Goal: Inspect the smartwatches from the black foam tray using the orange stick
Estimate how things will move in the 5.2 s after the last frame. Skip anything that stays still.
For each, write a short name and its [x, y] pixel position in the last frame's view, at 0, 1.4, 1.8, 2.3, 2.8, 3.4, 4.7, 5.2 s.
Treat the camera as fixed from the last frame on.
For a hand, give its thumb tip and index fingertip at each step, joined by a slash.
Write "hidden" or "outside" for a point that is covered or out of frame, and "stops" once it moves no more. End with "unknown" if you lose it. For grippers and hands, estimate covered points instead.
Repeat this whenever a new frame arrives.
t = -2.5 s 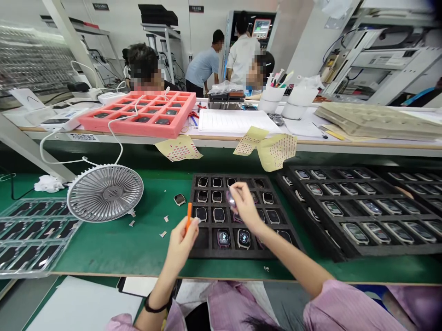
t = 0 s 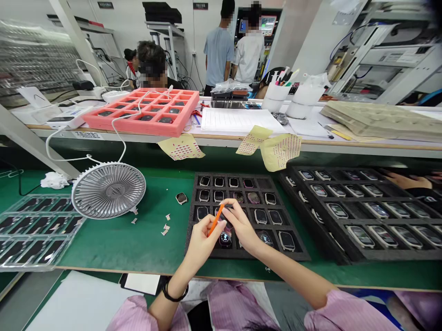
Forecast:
orange stick: [216, 219] [169, 221] [187, 216] [236, 223] [234, 224] [223, 218] hidden hidden
purple smartwatch: [224, 211] [263, 183] stops
silver smartwatch: [270, 199] [267, 196] [266, 194] [244, 218] [243, 219] [232, 224] hidden hidden
left hand: [225, 221]/[219, 231] [175, 221]/[173, 229] [187, 224]/[189, 228] [233, 228]/[235, 243] [231, 229]/[233, 244] [233, 221]/[229, 232] unknown
right hand: [222, 208]/[221, 207] [265, 195]/[266, 190] [262, 192]/[261, 190] [239, 204]/[239, 209] [236, 205]/[237, 212] [229, 213]/[228, 209] [253, 197]/[251, 190] [249, 197]/[249, 192]

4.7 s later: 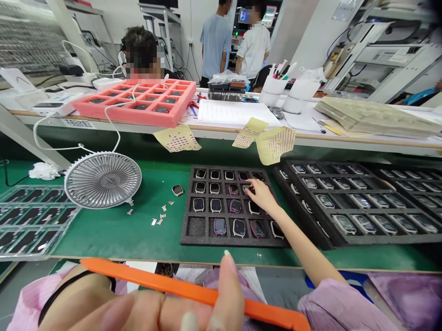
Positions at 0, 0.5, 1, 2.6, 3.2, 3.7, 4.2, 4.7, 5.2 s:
orange stick: hidden hidden [222, 252] [181, 207] [150, 215] [160, 208] [198, 208] [223, 205] [222, 206]
purple smartwatch: [233, 189] [233, 189] [233, 189] [233, 189] [233, 189] [233, 188] [228, 187] [228, 198] [228, 200]
right hand: [247, 189]/[245, 182] [244, 189]/[243, 184] [245, 185]/[244, 182] [240, 184]/[240, 185] [237, 187]/[235, 186] [231, 189]/[230, 187] [229, 186]/[230, 187] [222, 187]/[221, 190] [221, 187]/[223, 194]

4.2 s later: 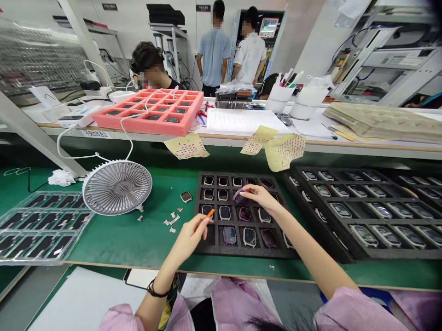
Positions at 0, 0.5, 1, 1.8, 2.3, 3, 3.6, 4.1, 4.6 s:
orange stick: [209, 215] [234, 213] [233, 214] [223, 210] [184, 217] [176, 219] [182, 222] [190, 218] [213, 212]
purple smartwatch: [238, 194] [240, 206] [240, 208] [234, 211] [240, 187] [240, 195] stops
silver smartwatch: [223, 195] [223, 195] [223, 195] [223, 195] [223, 195] [223, 195] [223, 195] [220, 192] [218, 207]
left hand: [208, 218]/[212, 223] [232, 215]/[234, 228] [231, 215]/[233, 229] [230, 212]/[226, 225] [189, 216]/[186, 227] [179, 221]/[177, 228] [186, 222]/[184, 230] [194, 219]/[195, 226] [214, 214]/[215, 227]
right hand: [239, 194]/[239, 194] [233, 195]/[232, 197] [233, 195]/[234, 201] [228, 198]/[229, 199] [236, 184]/[237, 184] [253, 198]/[254, 195] [227, 194]/[222, 187] [219, 191]/[216, 188] [211, 196]/[213, 201]

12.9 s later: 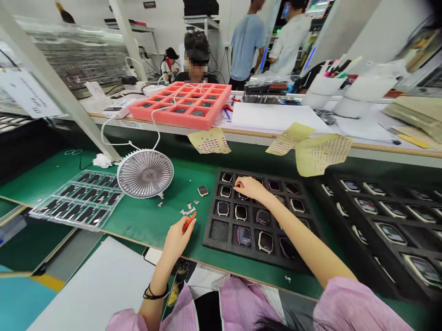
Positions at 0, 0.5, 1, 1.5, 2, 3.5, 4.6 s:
orange stick: [189, 222] [191, 222] [190, 221] [191, 222] [218, 208] [208, 206] [194, 215]
silver smartwatch: [225, 191] [225, 191] [225, 191] [226, 189] [225, 198] [222, 210] [223, 192]
left hand: [195, 220]/[194, 226] [196, 220]/[194, 228] [195, 220]/[194, 228] [196, 221]/[195, 228] [217, 210]/[222, 215] [216, 204]/[211, 216] [198, 213]/[199, 215]
right hand: [237, 188]/[236, 188] [243, 195]/[239, 192] [239, 189]/[235, 187] [223, 193]/[222, 187] [224, 189]/[221, 189] [219, 194]/[221, 194] [218, 210]/[216, 201]

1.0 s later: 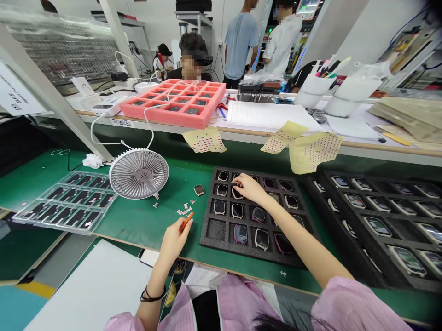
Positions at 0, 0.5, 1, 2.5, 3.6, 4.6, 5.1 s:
orange stick: [186, 222] [187, 223] [214, 207] [204, 206] [190, 215] [216, 210] [217, 213]
silver smartwatch: [221, 189] [221, 188] [221, 197] [218, 209] [219, 191] stops
left hand: [192, 220]/[190, 228] [192, 221]/[191, 228] [213, 210]/[218, 215] [213, 204]/[207, 215] [194, 213]/[195, 215] [217, 211]/[219, 224] [218, 213]/[219, 226]
right hand: [234, 187]/[230, 186] [219, 192]/[217, 186] [219, 188]/[217, 188] [215, 193]/[216, 194] [214, 209]/[212, 200] [216, 196]/[218, 200] [216, 200]/[217, 201]

